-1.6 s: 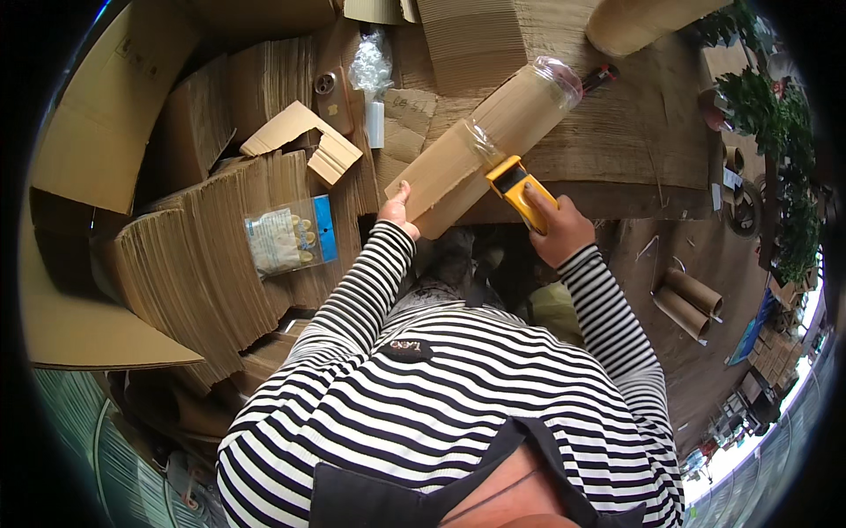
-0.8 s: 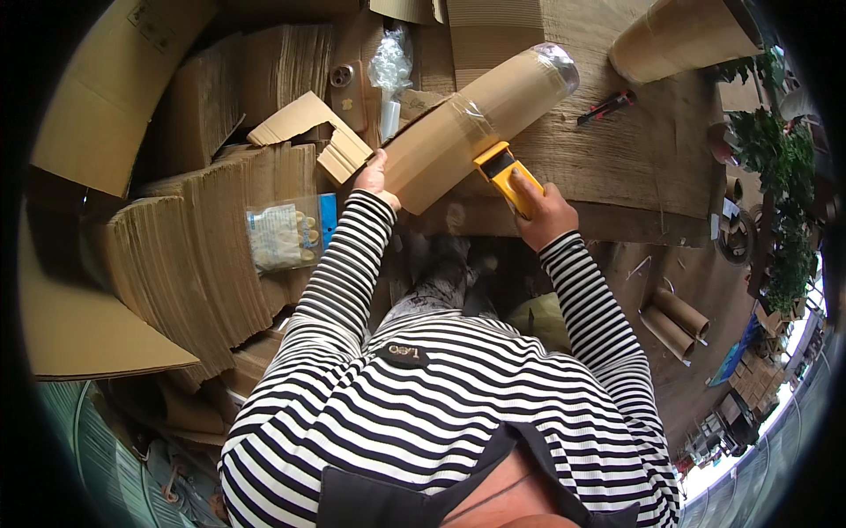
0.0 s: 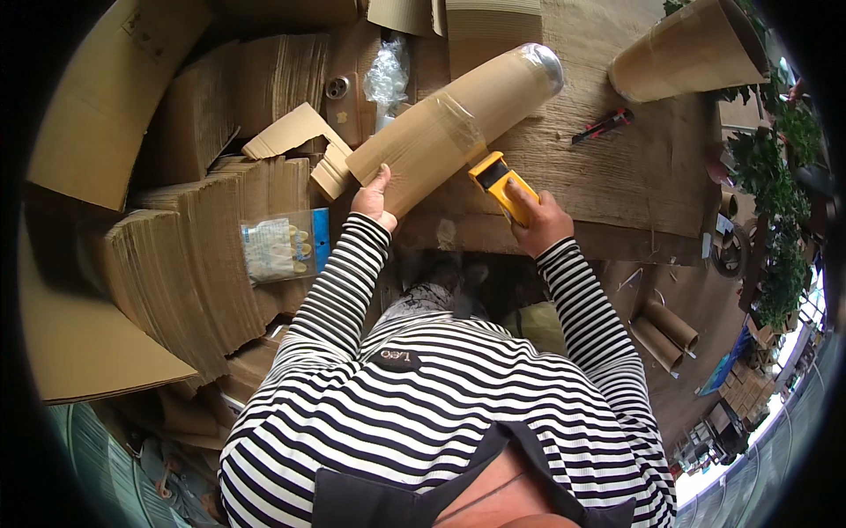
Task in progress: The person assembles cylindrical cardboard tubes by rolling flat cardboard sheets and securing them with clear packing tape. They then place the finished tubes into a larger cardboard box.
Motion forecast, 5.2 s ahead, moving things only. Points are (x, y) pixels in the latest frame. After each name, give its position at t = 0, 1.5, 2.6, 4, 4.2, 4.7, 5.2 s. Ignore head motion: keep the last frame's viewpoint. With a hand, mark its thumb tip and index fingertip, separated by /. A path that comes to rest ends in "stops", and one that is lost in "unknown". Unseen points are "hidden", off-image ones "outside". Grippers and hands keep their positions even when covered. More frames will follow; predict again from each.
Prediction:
rolled cardboard tube: (452, 131) (453, 163) (434, 161) (476, 171) (490, 177) (498, 178) (487, 169)
yellow tape dispenser: (505, 187) (465, 178) (486, 173) (578, 185) (560, 171) (541, 186) (522, 174)
left hand: (382, 162)/(386, 158) (431, 237)/(437, 233) (390, 232)/(392, 233) (453, 260)/(454, 243) (437, 243)/(444, 231) (445, 238)/(446, 231) (424, 226)/(434, 220)
right hand: (519, 218)/(512, 185) (496, 207)/(470, 175) (517, 187)/(492, 167) (587, 189)/(572, 162) (578, 184)/(560, 150) (560, 209)/(542, 175) (549, 199)/(528, 166)

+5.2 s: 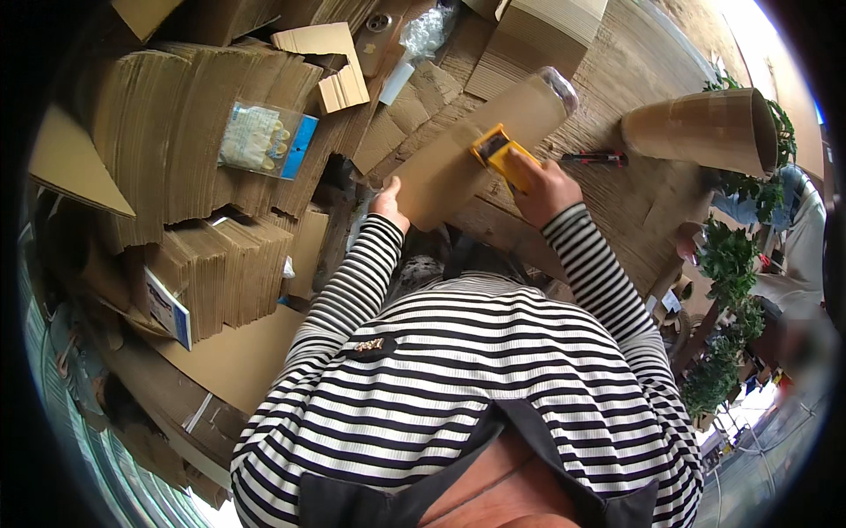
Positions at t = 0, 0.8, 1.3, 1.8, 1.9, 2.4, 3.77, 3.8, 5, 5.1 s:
rolled cardboard tube: (476, 149) (460, 137) (445, 121) (445, 117) (447, 128) (439, 123) (414, 125) (414, 123) (411, 138) (413, 139)
yellow tape dispenser: (506, 158) (513, 173) (499, 153) (495, 146) (497, 150) (435, 142) (494, 174) (490, 172) (469, 164) (481, 170)
left hand: (396, 174)/(408, 175) (390, 175)/(395, 178) (381, 165)/(379, 166) (409, 185)/(399, 183) (409, 197)/(403, 192) (438, 188)/(389, 143) (418, 158)/(376, 111) (415, 157)/(375, 110) (419, 178)/(379, 119) (416, 179)/(379, 118)
right hand: (521, 191)/(515, 154) (520, 200)/(515, 165) (512, 181)/(503, 145) (514, 168)/(503, 147) (515, 172)/(504, 150) (459, 166)/(445, 140) (515, 201)/(497, 167) (511, 198)/(493, 165) (500, 187)/(472, 159) (514, 195)/(488, 164)

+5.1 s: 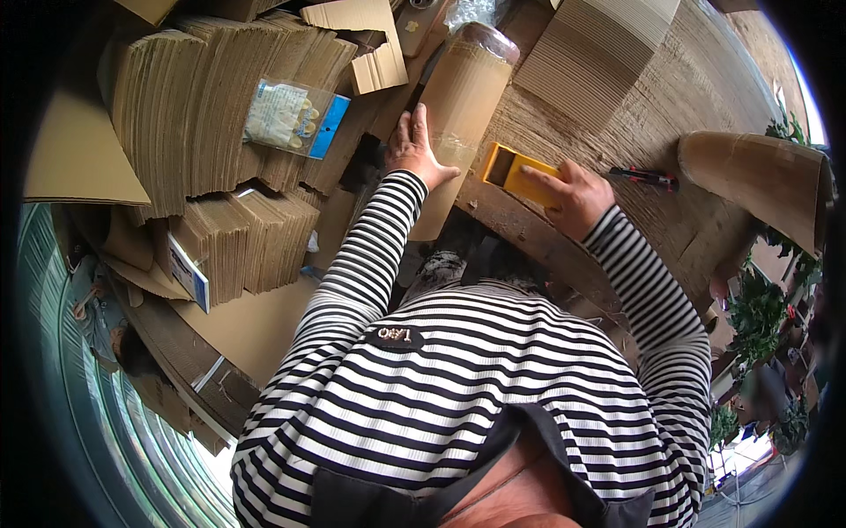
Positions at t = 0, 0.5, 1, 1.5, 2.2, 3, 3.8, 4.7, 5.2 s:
rolled cardboard tube: (452, 128) (448, 127) (443, 125) (433, 129) (560, 219) (581, 274) (553, 236) (539, 247) (529, 248)
yellow tape dispenser: (521, 176) (502, 160) (534, 162) (530, 155) (624, 238) (667, 179) (657, 186) (638, 199) (623, 220)
left hand: (452, 171)/(417, 103) (449, 169)/(414, 102) (433, 162)/(404, 99) (353, 185)/(374, 183) (506, 280)/(502, 276) (526, 200)/(554, 179) (528, 196)/(550, 164) (467, 239)/(495, 193) (511, 178)/(528, 166)
right hand: (553, 207)/(528, 171) (526, 180)/(509, 159) (534, 165)/(549, 139) (532, 159)/(558, 141) (625, 248)/(650, 234) (666, 210)/(705, 175) (644, 216)/(694, 184) (642, 238)/(677, 184) (630, 265)/(660, 209)

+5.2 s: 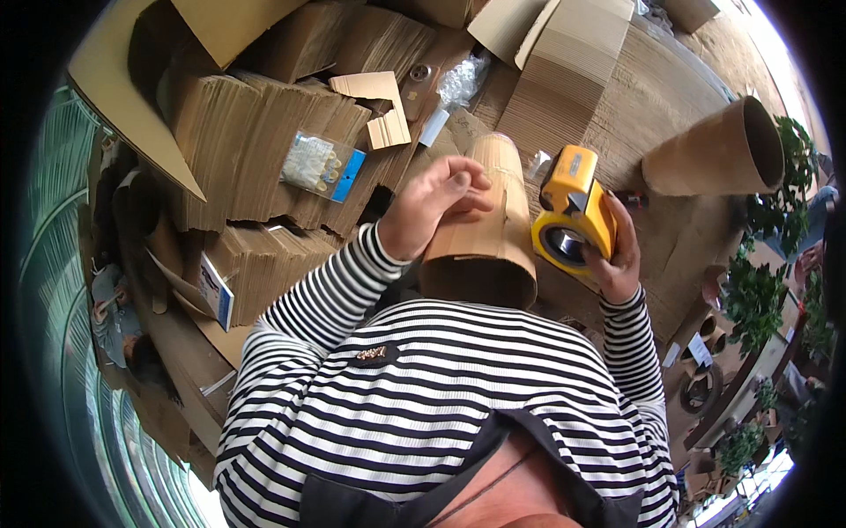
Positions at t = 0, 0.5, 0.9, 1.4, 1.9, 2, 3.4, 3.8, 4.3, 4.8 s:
rolled cardboard tube: (485, 224) (492, 211) (487, 217) (491, 214) (441, 219) (435, 224) (425, 228) (428, 259) (432, 254) (399, 230)
yellow tape dispenser: (572, 214) (580, 224) (572, 231) (574, 241) (527, 211) (521, 226) (531, 212) (492, 238) (529, 278) (488, 206)
left hand: (464, 174)/(483, 175) (424, 152)/(422, 128) (432, 256)/(441, 249) (484, 264)/(504, 252) (405, 242)/(405, 201) (384, 251)/(400, 216) (371, 255)/(377, 228) (385, 308)/(383, 266) (372, 297)/(391, 257) (352, 226)/(362, 205)
right hand: (587, 250)/(602, 198) (610, 258)/(596, 200) (601, 246)/(578, 197) (603, 261)/(579, 212) (542, 216)/(514, 175) (542, 236)/(513, 194) (548, 207)/(506, 177) (506, 236)/(464, 208) (530, 273)/(503, 258) (509, 215)/(516, 181)

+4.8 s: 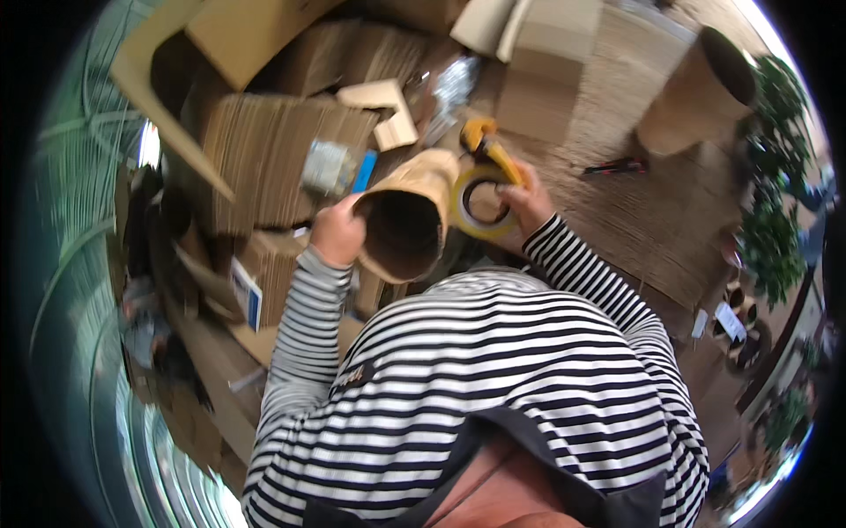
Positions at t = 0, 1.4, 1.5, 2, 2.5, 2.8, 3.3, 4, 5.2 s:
rolled cardboard tube: (407, 214) (638, 69) (640, 68) (640, 60) (641, 52) stops
yellow tape dispenser: (485, 182) (620, 257) (620, 256) (636, 257) (656, 249) (673, 265) (640, 264) stops
large printed cardboard box: (251, 33) (251, 33) (251, 33) (251, 33) (251, 19) (273, 30) outside (452, 102) (437, 91)
left hand: (362, 209)/(369, 192) (660, 18)/(657, 13) (666, 18)/(671, 17) (658, 13)/outside (197, 44)/(180, 63) (192, 21)/(193, 24) (166, 37)/(168, 40) (328, 167)/(325, 154) (295, 89)/(291, 101)
right hand: (506, 188)/(509, 158) (623, 268)/(634, 258) (621, 266)/(633, 253) (645, 257)/(662, 247) (628, 239)/(636, 228) (623, 257)/(628, 249) (639, 233)/(643, 217) (673, 228)/(686, 216) (712, 96)/(720, 86)

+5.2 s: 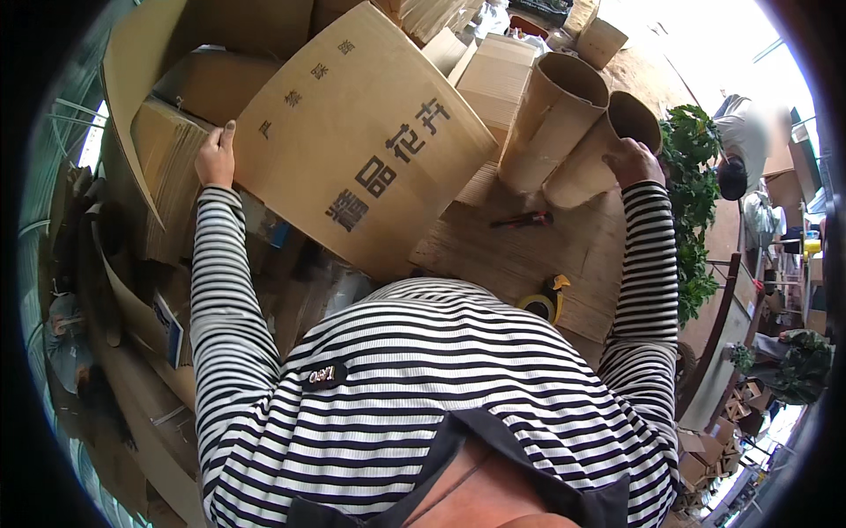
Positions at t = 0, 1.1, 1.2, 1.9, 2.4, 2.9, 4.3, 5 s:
rolled cardboard tube: (603, 150) (544, 216) (527, 219) (525, 226) (631, 254) (726, 196) (381, 280) (357, 259)
large printed cardboard box: (360, 143) (364, 161) (363, 166) (368, 154) (398, 165) (400, 219) (395, 157) (395, 157)
left hand: (236, 120)/(229, 131) (232, 141)/(226, 140) (235, 142)/(231, 131) (254, 133)/(258, 126) (264, 257)/(273, 242) (354, 307)/(352, 282) (217, 236)/(247, 220) (174, 225)/(208, 219)
right hand: (615, 152)/(624, 143) (588, 223)/(592, 225) (571, 228)/(573, 227) (570, 249)/(576, 252) (689, 266)/(688, 265) (786, 222)/(780, 220) (573, 359)/(562, 340) (460, 368)/(464, 350)

